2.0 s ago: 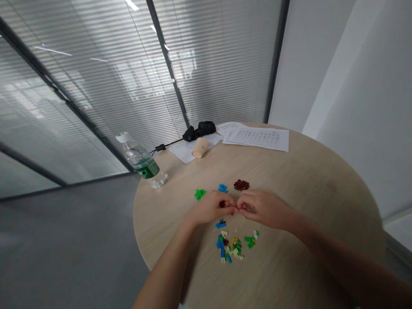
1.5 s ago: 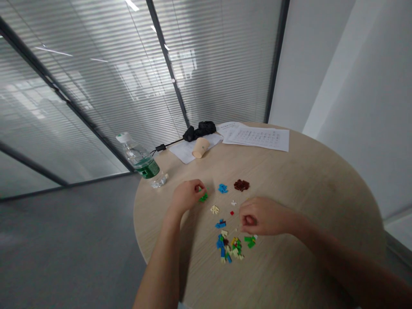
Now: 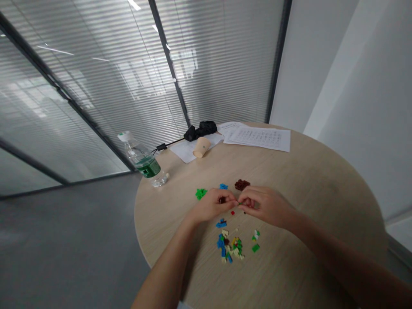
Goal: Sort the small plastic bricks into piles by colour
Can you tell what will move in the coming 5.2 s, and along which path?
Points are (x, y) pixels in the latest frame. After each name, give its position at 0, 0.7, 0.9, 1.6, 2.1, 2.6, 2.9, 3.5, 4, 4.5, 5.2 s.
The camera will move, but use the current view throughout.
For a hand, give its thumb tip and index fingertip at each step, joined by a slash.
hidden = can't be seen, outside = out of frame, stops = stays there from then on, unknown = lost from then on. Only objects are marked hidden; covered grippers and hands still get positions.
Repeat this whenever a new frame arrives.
green brick: (256, 248) (256, 248) (255, 249) (241, 215) (218, 199) (202, 188) hidden hidden hidden hidden hidden
small green brick: (254, 238) (254, 238) (254, 238) (254, 238) (254, 238) (254, 238) (254, 238) (253, 237) (249, 233) (248, 232) hidden
left hand: (237, 203)/(233, 210) (200, 191)/(197, 195) (200, 192)/(197, 196) (210, 186)/(205, 193) (239, 206)/(236, 211) (201, 189)/(199, 190) (202, 193)/(197, 194) (204, 189)/(198, 193) (214, 190)/(210, 193) (219, 191)/(214, 197) (239, 211)/(231, 217)
right hand: (242, 205)/(242, 206) (249, 231)/(249, 233) (259, 252)/(254, 245) (244, 218)/(243, 217) (241, 206)/(242, 206) (243, 205)/(240, 204) (244, 209)/(243, 210) (259, 239)/(253, 239) (255, 237)/(251, 236) (255, 232)/(250, 235) (244, 210)/(242, 211)

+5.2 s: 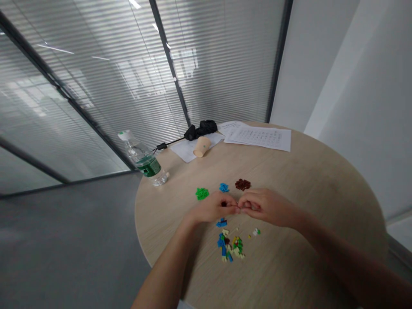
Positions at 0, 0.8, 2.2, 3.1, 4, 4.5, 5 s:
tiny cream brick: (237, 228) (237, 228) (237, 228) (215, 204) hidden hidden hidden
left hand: (239, 210)/(231, 217) (201, 193)/(197, 198) (234, 230)/(237, 229) (212, 203)/(215, 205) (219, 204)/(220, 207) (243, 206)/(240, 211) (232, 201)/(232, 205)
right hand: (245, 210)/(243, 210) (257, 236)/(253, 232) (251, 205)/(253, 206) (250, 215)/(251, 216) (259, 233)/(255, 234) (243, 208)/(244, 208) (244, 207)/(244, 204)

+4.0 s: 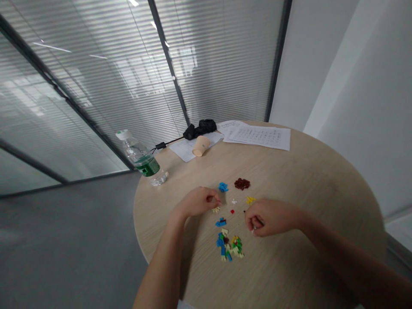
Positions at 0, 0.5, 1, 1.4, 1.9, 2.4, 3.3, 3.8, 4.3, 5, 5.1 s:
small white brick: (256, 229) (256, 229) (256, 229) (256, 229) (254, 229) (254, 228) (244, 207) hidden hidden hidden hidden
left hand: (218, 204)/(219, 206) (242, 206)/(239, 210) (231, 200)/(231, 204) (229, 201)/(229, 203) (231, 203)/(229, 204) (229, 203)/(227, 204) (242, 209)/(242, 213) (223, 200)/(224, 200) (228, 203)/(228, 202) (240, 199)/(239, 207) (242, 201)/(241, 207)
right hand: (258, 232)/(254, 233) (242, 207)/(243, 207) (243, 206)/(243, 204) (256, 224)/(252, 223) (261, 231)/(257, 231) (258, 231)/(258, 229) (247, 211)/(248, 209) (257, 224)/(255, 222) (260, 229)/(256, 229) (242, 202)/(243, 202) (242, 202)/(243, 202)

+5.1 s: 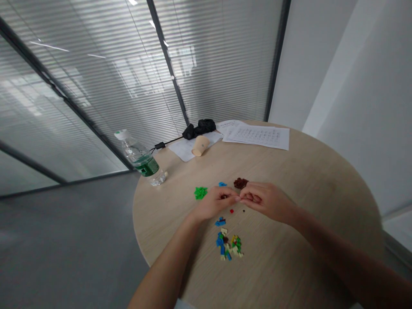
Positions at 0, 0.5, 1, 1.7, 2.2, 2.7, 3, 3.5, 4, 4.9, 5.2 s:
yellow brick: (235, 238) (235, 238) (235, 238) (235, 238) (252, 197) hidden hidden hidden hidden hidden hidden
tiny yellow brick: hidden hidden hidden hidden (237, 229) (236, 229) (238, 221) (240, 209) (243, 197) (249, 197) hidden
blue brick: (222, 218) (222, 218) (222, 218) (222, 218) (222, 218) (222, 218) (222, 218) (222, 218) (222, 218) (223, 220) (221, 186)
left hand: (241, 200)/(240, 207) (196, 188)/(194, 189) (198, 191)/(195, 192) (207, 186)/(205, 188) (225, 208)/(227, 208) (234, 233)/(239, 231) (233, 230)/(237, 232) (232, 203)/(235, 204) (235, 201)/(236, 198) (219, 219)/(223, 222) (219, 191)/(220, 191)
right hand: (241, 201)/(242, 201) (243, 206)/(241, 205) (242, 226)/(241, 230) (237, 236)/(234, 241) (255, 197)/(255, 200) (254, 197)/(254, 200) (251, 199)/(252, 201) (239, 206)/(241, 212) (244, 197)/(245, 199) (252, 198)/(251, 200) (248, 196)/(246, 198)

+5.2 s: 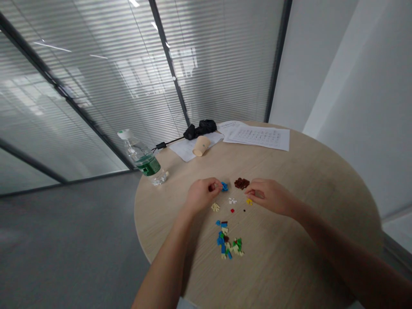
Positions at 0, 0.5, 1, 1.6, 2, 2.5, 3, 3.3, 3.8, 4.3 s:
small green brick: (239, 240) (239, 240) (239, 239) (238, 199) hidden hidden hidden hidden hidden hidden
small cream brick: hidden hidden hidden (235, 239) (235, 239) (235, 239) (234, 240) (234, 239) (234, 201) (214, 202)
left hand: (220, 190)/(221, 190) (218, 186)/(220, 186) (219, 187)/(220, 187) (230, 187)/(230, 191) (238, 196)/(238, 200) (197, 186)/(196, 188) (200, 187)/(197, 190) (201, 184)/(199, 187) (237, 203)/(234, 208) (214, 200)/(216, 204)
right hand: (248, 196)/(247, 197) (242, 216)/(238, 219) (244, 238)/(238, 244) (241, 201)/(240, 203) (241, 198)/(241, 198) (240, 203)/(237, 204) (236, 238)/(232, 242) (236, 239)/(235, 243) (238, 202)/(238, 205) (233, 221)/(230, 223)

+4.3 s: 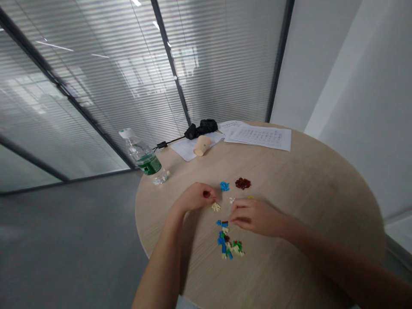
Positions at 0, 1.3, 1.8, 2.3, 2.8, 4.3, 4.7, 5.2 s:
blue brick: (225, 225) hidden (219, 184) hidden hidden hidden hidden hidden
flat brown brick: (225, 221) (225, 221) (225, 221) (225, 221) (225, 222) (244, 180) hidden hidden
blue brick: (219, 222) (219, 222) (219, 222) (219, 222) (219, 222) (220, 223) (219, 222) (223, 186)
left hand: (215, 200)/(217, 203) (239, 201)/(234, 208) (218, 186)/(217, 187) (220, 187)/(216, 190) (220, 185)/(216, 188) (217, 226)/(221, 226) (217, 226)/(220, 227) (221, 191)/(221, 191)
right hand: (234, 221)/(230, 223) (239, 201)/(241, 201) (241, 202)/(237, 202) (237, 212)/(234, 213) (225, 223)/(227, 225) (247, 181)/(245, 183) (246, 184)/(244, 185) (240, 201)/(237, 204)

